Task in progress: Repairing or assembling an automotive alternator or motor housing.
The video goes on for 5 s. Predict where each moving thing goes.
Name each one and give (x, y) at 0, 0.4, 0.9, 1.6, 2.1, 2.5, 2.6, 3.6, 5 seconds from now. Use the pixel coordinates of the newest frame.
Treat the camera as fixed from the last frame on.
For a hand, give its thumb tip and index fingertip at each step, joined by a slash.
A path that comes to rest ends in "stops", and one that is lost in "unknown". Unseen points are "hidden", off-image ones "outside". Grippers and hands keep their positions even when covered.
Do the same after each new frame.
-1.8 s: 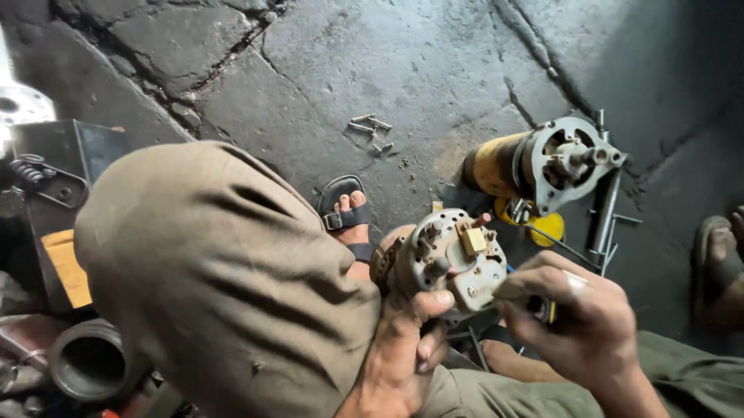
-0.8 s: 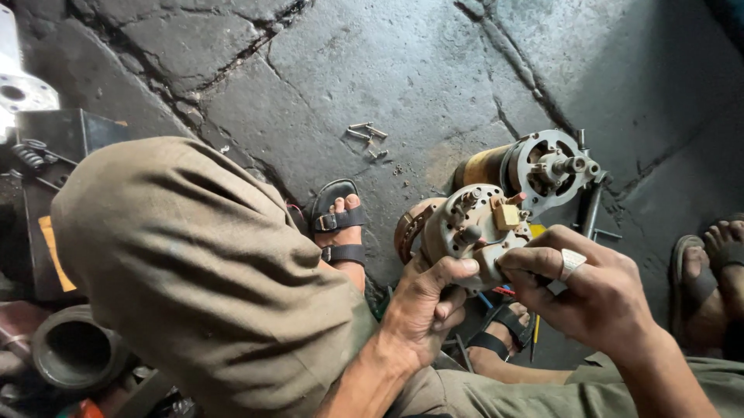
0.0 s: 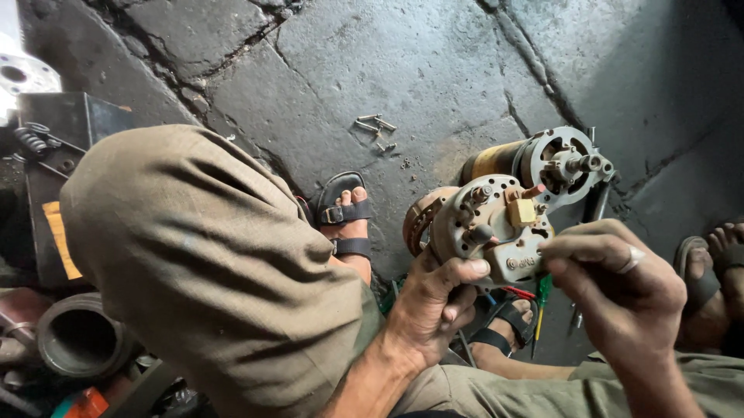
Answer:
grey alternator end housing with attached stator: (486, 230) (495, 234) (515, 242) (497, 243) (491, 252) (489, 256) (499, 252) (485, 257) (281, 211)
left hand: (478, 266)/(481, 252) (480, 273)/(487, 256) (496, 284)/(499, 266) (481, 276)/(496, 256) (449, 304)/(477, 272) (452, 312)/(476, 272) (453, 309)/(477, 267) (462, 296)/(467, 275) (255, 291)/(282, 269)
right hand: (545, 267)/(543, 256) (572, 261)/(537, 252) (587, 286)/(571, 269) (551, 291)/(510, 275) (544, 300)/(511, 273) (532, 316)/(504, 285) (530, 322)/(505, 290) (503, 313)/(494, 272) (394, 260)/(395, 257)

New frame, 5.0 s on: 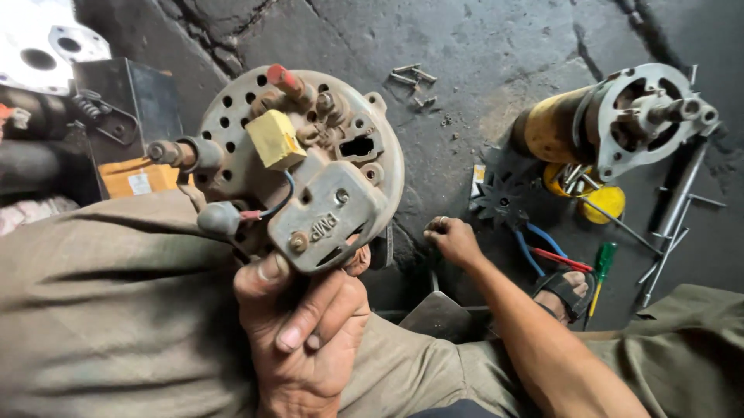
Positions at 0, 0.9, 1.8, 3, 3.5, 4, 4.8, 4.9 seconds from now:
grey alternator end housing with attached stator: (298, 166) (282, 149) (294, 163) (292, 176) (290, 174) (299, 176) (302, 169) (310, 170)
left hand: (269, 255)/(299, 233) (260, 233)/(295, 198) (274, 239)/(297, 202) (279, 247)/(284, 222) (280, 248)/(276, 211) (287, 248)/(287, 219) (285, 241)/(300, 221) (290, 247)/(319, 220)
right hand: (427, 231)/(428, 227) (525, 199)/(519, 201) (448, 145)/(449, 140) (461, 129)/(462, 123) (469, 145)/(461, 134) (459, 143)/(454, 138) (477, 150)/(472, 143) (479, 164)/(475, 157)

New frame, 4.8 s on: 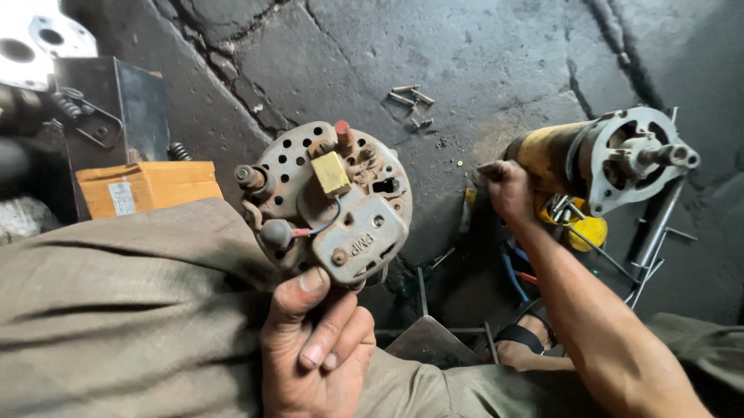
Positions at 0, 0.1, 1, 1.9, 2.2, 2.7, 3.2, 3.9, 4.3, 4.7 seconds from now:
grey alternator end housing with attached stator: (330, 203) (341, 209) (334, 256) (331, 122) (447, 210) (512, 307) (525, 301) (515, 297) (510, 297) (508, 299)
left hand: (310, 276)/(325, 255) (318, 286)/(347, 258) (280, 341)/(294, 307) (274, 165)/(278, 176) (414, 281)/(401, 282) (503, 355)/(494, 316) (521, 354)/(511, 305) (513, 352)/(505, 302) stops
right hand: (485, 175)/(482, 168) (487, 189)/(483, 181) (471, 196)/(464, 188) (465, 177)/(462, 178) (590, 196)/(585, 183) (548, 377)/(553, 361) (557, 367)/(569, 360) (547, 371)/(549, 355) (552, 368)/(551, 352) (553, 373)/(551, 358)

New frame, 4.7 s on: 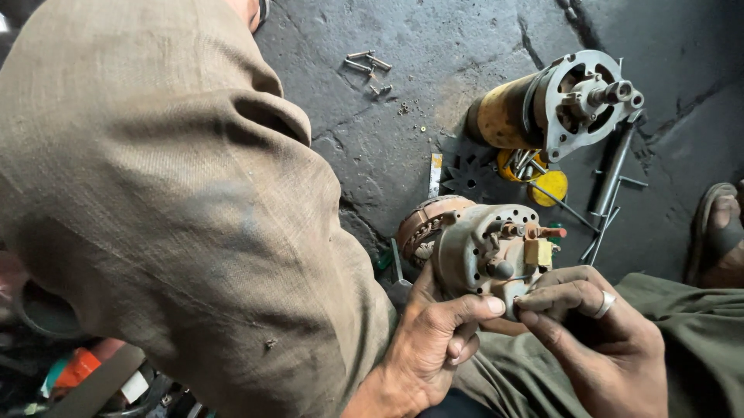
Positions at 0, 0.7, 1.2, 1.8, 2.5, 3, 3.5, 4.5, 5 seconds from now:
grey alternator end housing with attached stator: (484, 252) (488, 254) (486, 254) (488, 252) (502, 256) (514, 263) (522, 272) (405, 277) (396, 276)
left hand: (492, 306)/(479, 256) (498, 312)/(485, 262) (497, 311)/(487, 266) (495, 309)/(485, 263) (497, 316)/(494, 264) (500, 324)/(499, 268) (496, 340)/(497, 273) unknown
right hand: (530, 320)/(527, 306) (532, 321)/(534, 309) (529, 325)/(538, 311) (528, 319)/(538, 307) (570, 322)/(566, 319) (612, 306)/(617, 296) (590, 328)/(532, 280) (483, 322)/(415, 282) (462, 322)/(414, 299)

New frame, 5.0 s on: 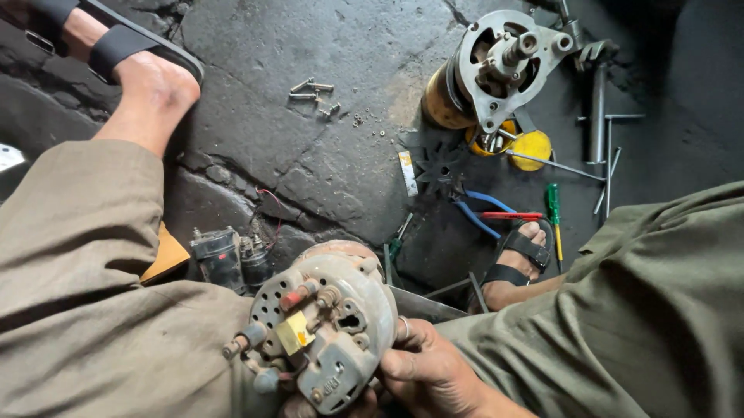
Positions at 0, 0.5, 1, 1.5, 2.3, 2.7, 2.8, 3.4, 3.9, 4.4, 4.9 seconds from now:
grey alternator end housing with attached stator: (323, 327) (374, 297) (387, 290) (397, 264) (547, 226) (538, 246) (527, 288) outside (427, 405) (436, 412) (476, 311)
right hand: (391, 358)/(354, 341) (421, 331)/(397, 311) (354, 354)/(374, 332) (388, 333)/(395, 305) (622, 250)/(590, 220) (628, 267)/(583, 230) (619, 300)/(573, 269) (496, 411)/(470, 398) (509, 385)/(450, 325) (470, 346)/(455, 313) (486, 242)/(484, 212)

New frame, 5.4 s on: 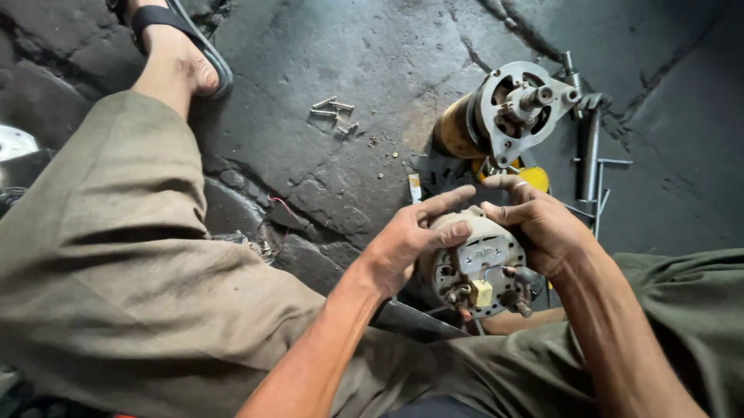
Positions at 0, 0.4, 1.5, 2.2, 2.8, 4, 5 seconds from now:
grey alternator end housing with attached stator: (474, 265) (458, 248) (453, 239) (444, 247) (437, 249) (302, 175) (336, 177)
left hand: (462, 225)/(475, 194) (449, 200)/(463, 195) (432, 200)/(450, 190) (437, 242)/(445, 234) (434, 251)/(435, 230) (290, 176)/(287, 164) (328, 175)/(320, 158)
right hand: (485, 204)/(481, 181) (485, 212)/(481, 202) (484, 243)/(477, 199) (474, 253)/(465, 210) (449, 246)/(436, 211) (395, 190)/(395, 186) (383, 129)/(385, 125)

